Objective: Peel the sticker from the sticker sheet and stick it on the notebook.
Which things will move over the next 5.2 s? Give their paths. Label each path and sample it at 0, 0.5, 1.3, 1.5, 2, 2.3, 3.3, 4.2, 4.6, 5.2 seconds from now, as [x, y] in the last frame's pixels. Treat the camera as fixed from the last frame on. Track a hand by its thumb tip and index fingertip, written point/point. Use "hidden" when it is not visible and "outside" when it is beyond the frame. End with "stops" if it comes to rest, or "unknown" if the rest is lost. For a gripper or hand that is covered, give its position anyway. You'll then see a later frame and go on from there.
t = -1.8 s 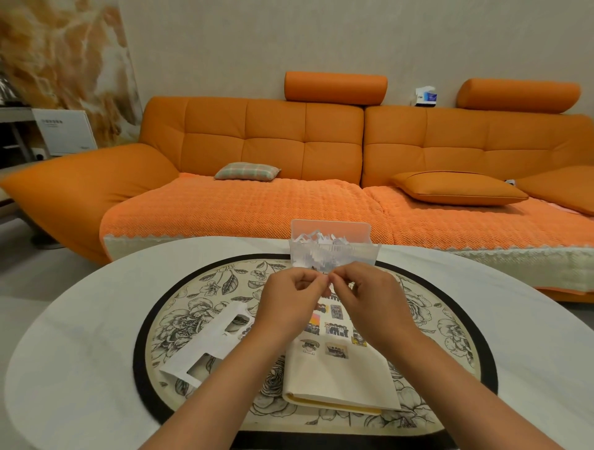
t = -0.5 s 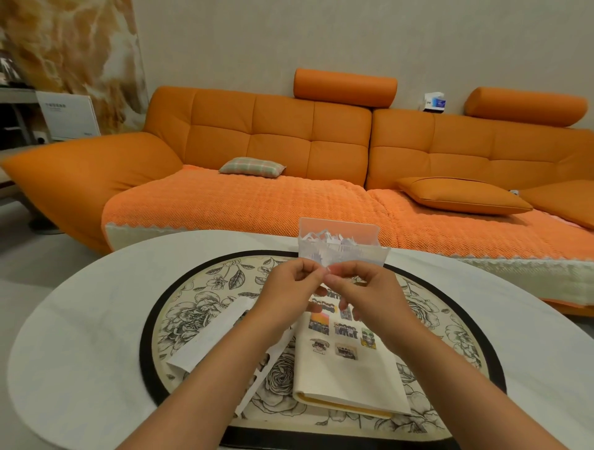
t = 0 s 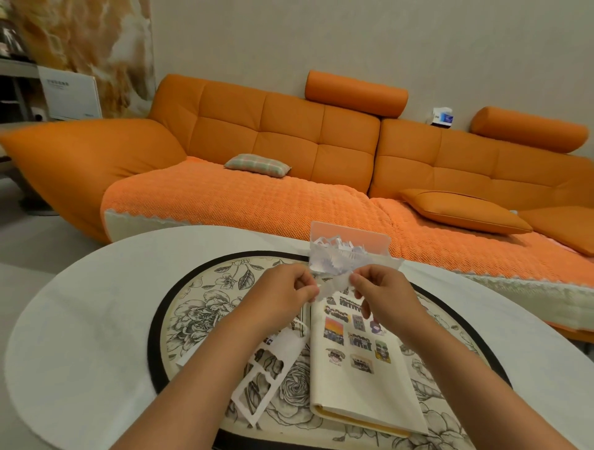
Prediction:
small yellow patterned sticker: [316, 290] [328, 289] [348, 286] [360, 287] [377, 310] [384, 330] [384, 371] [397, 378] stops
small translucent sticker backing: [335, 284] [343, 244] hidden hidden hidden hidden hidden hidden hidden hidden
left hand: [315, 284]/[317, 292] [303, 278]/[303, 288] [339, 258]/[351, 304] [352, 272]/[350, 288] [370, 309]/[367, 319] [369, 319]/[369, 336] [385, 366]/[398, 351] [394, 396]/[393, 362] [387, 389]/[383, 353] [387, 391]/[386, 356]
right hand: [353, 275]/[349, 284] [347, 236]/[345, 226] [353, 286]/[353, 289] [371, 288]/[369, 296] [385, 309]/[387, 315] [396, 330]/[400, 342] [392, 370]/[404, 387] [410, 401]/[395, 368] [414, 407]/[395, 370] [422, 419]/[403, 394]

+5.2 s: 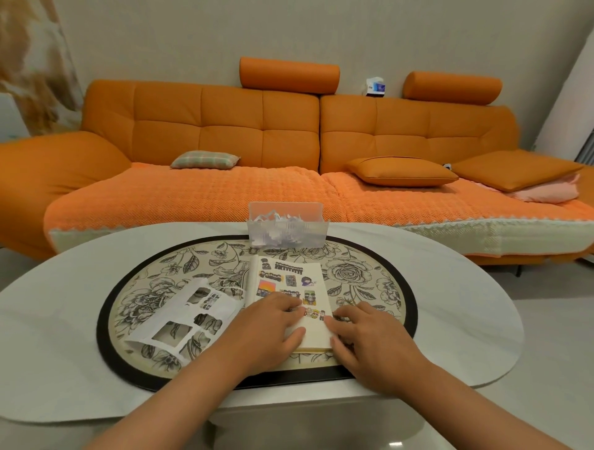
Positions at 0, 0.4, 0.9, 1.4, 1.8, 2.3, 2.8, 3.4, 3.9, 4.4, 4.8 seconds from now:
white sticker sheet with cut-outs: [186, 321] [186, 321] [208, 320] [201, 299] [197, 301] [206, 291] [204, 292] [209, 292] [204, 285] [199, 288] [204, 283]
black lettering sticker: [211, 301] [211, 301] [211, 301] [198, 287] [190, 267] [188, 256] hidden hidden hidden hidden hidden
left hand: [306, 322]/[308, 298] [284, 304]/[294, 284] [205, 318]/[195, 285] [184, 297]/[187, 283] [174, 274]/[181, 276] [178, 270]/[187, 267] [178, 266]/[191, 266] [180, 264]/[191, 268] [180, 263]/[188, 266] [175, 261]/[186, 267] [179, 265]/[179, 264]
right hand: [330, 335]/[324, 324] [298, 304]/[293, 289] [207, 293]/[200, 267] [198, 274]/[197, 267] [182, 277]/[176, 273] [180, 268]/[181, 267] [183, 265]/[182, 266] [180, 261]/[181, 266] [183, 259]/[184, 262] [185, 261]/[181, 266] [190, 249]/[185, 263]

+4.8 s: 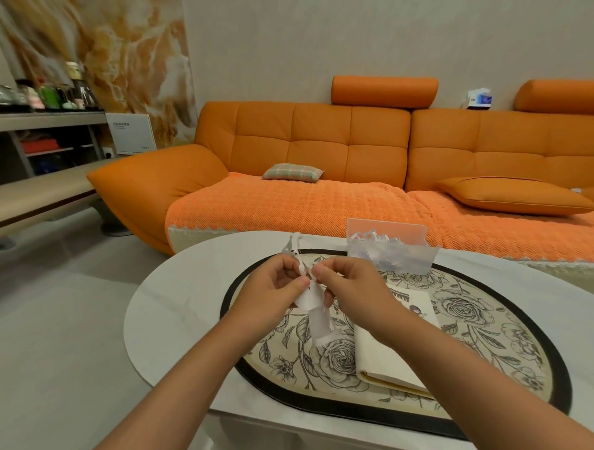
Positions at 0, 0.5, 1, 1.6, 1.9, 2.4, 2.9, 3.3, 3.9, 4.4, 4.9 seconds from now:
white sticker sheet with cut-outs: [313, 297] [316, 286] [318, 292] [319, 286] [315, 282] [311, 310] [313, 258] [314, 255] [312, 257] [311, 255] [327, 243]
black lettering sticker: hidden [310, 257] [316, 260] [315, 256] [316, 265] [315, 266] [313, 267] [315, 265] [312, 274] [317, 265] hidden
left hand: [305, 279]/[307, 278] [308, 267]/[311, 263] [312, 269]/[317, 265] [312, 267]/[319, 267] [301, 253]/[301, 256] [307, 275]/[322, 285] [310, 275]/[316, 270] [315, 267]/[312, 259] [314, 264]/[319, 262] [317, 263]/[315, 258] [321, 265]/[323, 266]
right hand: [316, 264]/[310, 277] [317, 261]/[316, 268] [317, 264]/[316, 275] [317, 267]/[321, 271] [324, 268]/[330, 271] [339, 284]/[320, 272] [324, 262]/[322, 272] [320, 264]/[318, 277] [322, 261]/[318, 275] [324, 261]/[319, 278] [329, 255]/[322, 272]

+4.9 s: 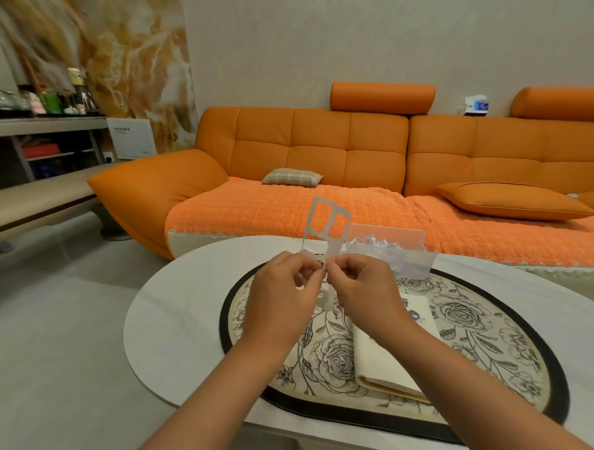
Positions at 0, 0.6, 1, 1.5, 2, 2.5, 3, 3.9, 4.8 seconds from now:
white sticker sheet with cut-outs: [326, 249] [336, 244] [338, 244] [339, 245] [335, 248] [321, 265] [320, 295] [304, 328] [301, 332]
left hand: [320, 270]/[322, 271] [320, 264]/[323, 272] [317, 264]/[322, 271] [319, 264]/[324, 273] [319, 270]/[321, 281] [315, 273]/[314, 287] [300, 275]/[311, 288] [295, 289]/[302, 300] [305, 309]/[297, 315]
right hand: [328, 260]/[321, 277] [327, 264]/[319, 272] [322, 263]/[317, 274] [326, 268]/[321, 273] [328, 270]/[321, 278] [325, 272]/[324, 281] [337, 279]/[329, 286] [295, 301]/[307, 292] [305, 299]/[306, 303]

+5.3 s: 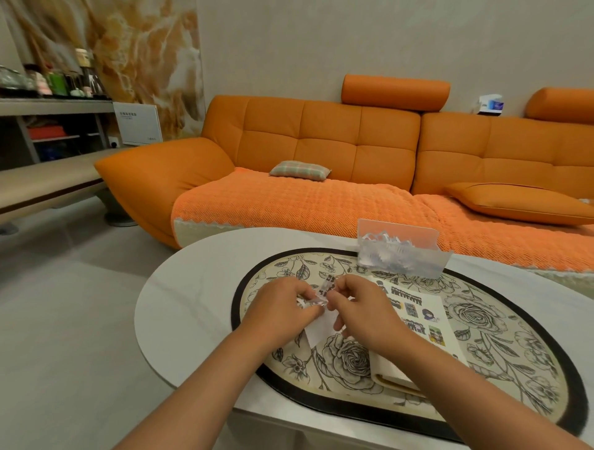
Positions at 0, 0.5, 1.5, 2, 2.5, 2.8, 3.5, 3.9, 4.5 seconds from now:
white sticker sheet with cut-outs: [319, 325] [338, 309] [378, 333] [414, 347] [392, 296] [389, 303] [394, 304] stops
black lettering sticker: [327, 285] [342, 283] [361, 267] [396, 267] [417, 315] [407, 357] [406, 359] stops
left hand: [327, 303]/[319, 305] [336, 300]/[330, 304] [366, 275]/[370, 283] [401, 275]/[410, 281] [372, 318]/[379, 301] [361, 309]/[373, 285] [406, 367]/[406, 361] [410, 381]/[398, 354] [407, 385]/[402, 371]
right hand: [330, 292]/[331, 300] [345, 287]/[345, 297] [394, 280]/[383, 271] [415, 275]/[409, 284] [433, 313]/[432, 323] [420, 347]/[434, 365] [413, 353]/[428, 335] [428, 387]/[420, 370] [425, 393]/[417, 370]

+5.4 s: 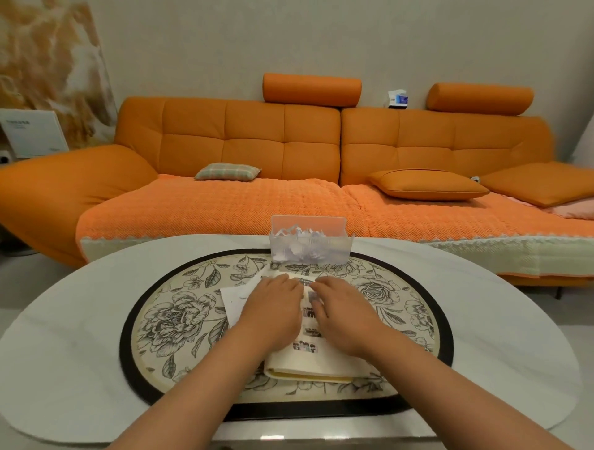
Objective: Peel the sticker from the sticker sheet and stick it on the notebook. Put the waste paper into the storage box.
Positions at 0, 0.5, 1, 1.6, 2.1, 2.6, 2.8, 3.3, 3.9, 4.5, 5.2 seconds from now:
white sticker sheet with cut-outs: [238, 299] [238, 299] [238, 299] [238, 299] [238, 299] [219, 287] [188, 290] [187, 279] [219, 291] [223, 268] [229, 275]
left hand: [301, 297]/[303, 282] [296, 302]/[293, 278] [305, 326]/[299, 293] [303, 328]/[296, 294] [267, 284]/[272, 270] [239, 301]/[243, 310] [207, 266]/[217, 262] [241, 291]/[240, 256] [238, 286]/[247, 279] [236, 268]/[249, 271] [258, 270]/[274, 274]
right hand: [312, 294]/[309, 278] [303, 307]/[310, 280] [310, 307]/[313, 280] [322, 334]/[325, 300] [277, 293]/[268, 264] [259, 302]/[240, 289] [240, 288]/[237, 291] [240, 268]/[242, 281] [258, 269]/[266, 269] [248, 277]/[251, 276] [263, 275]/[252, 267]

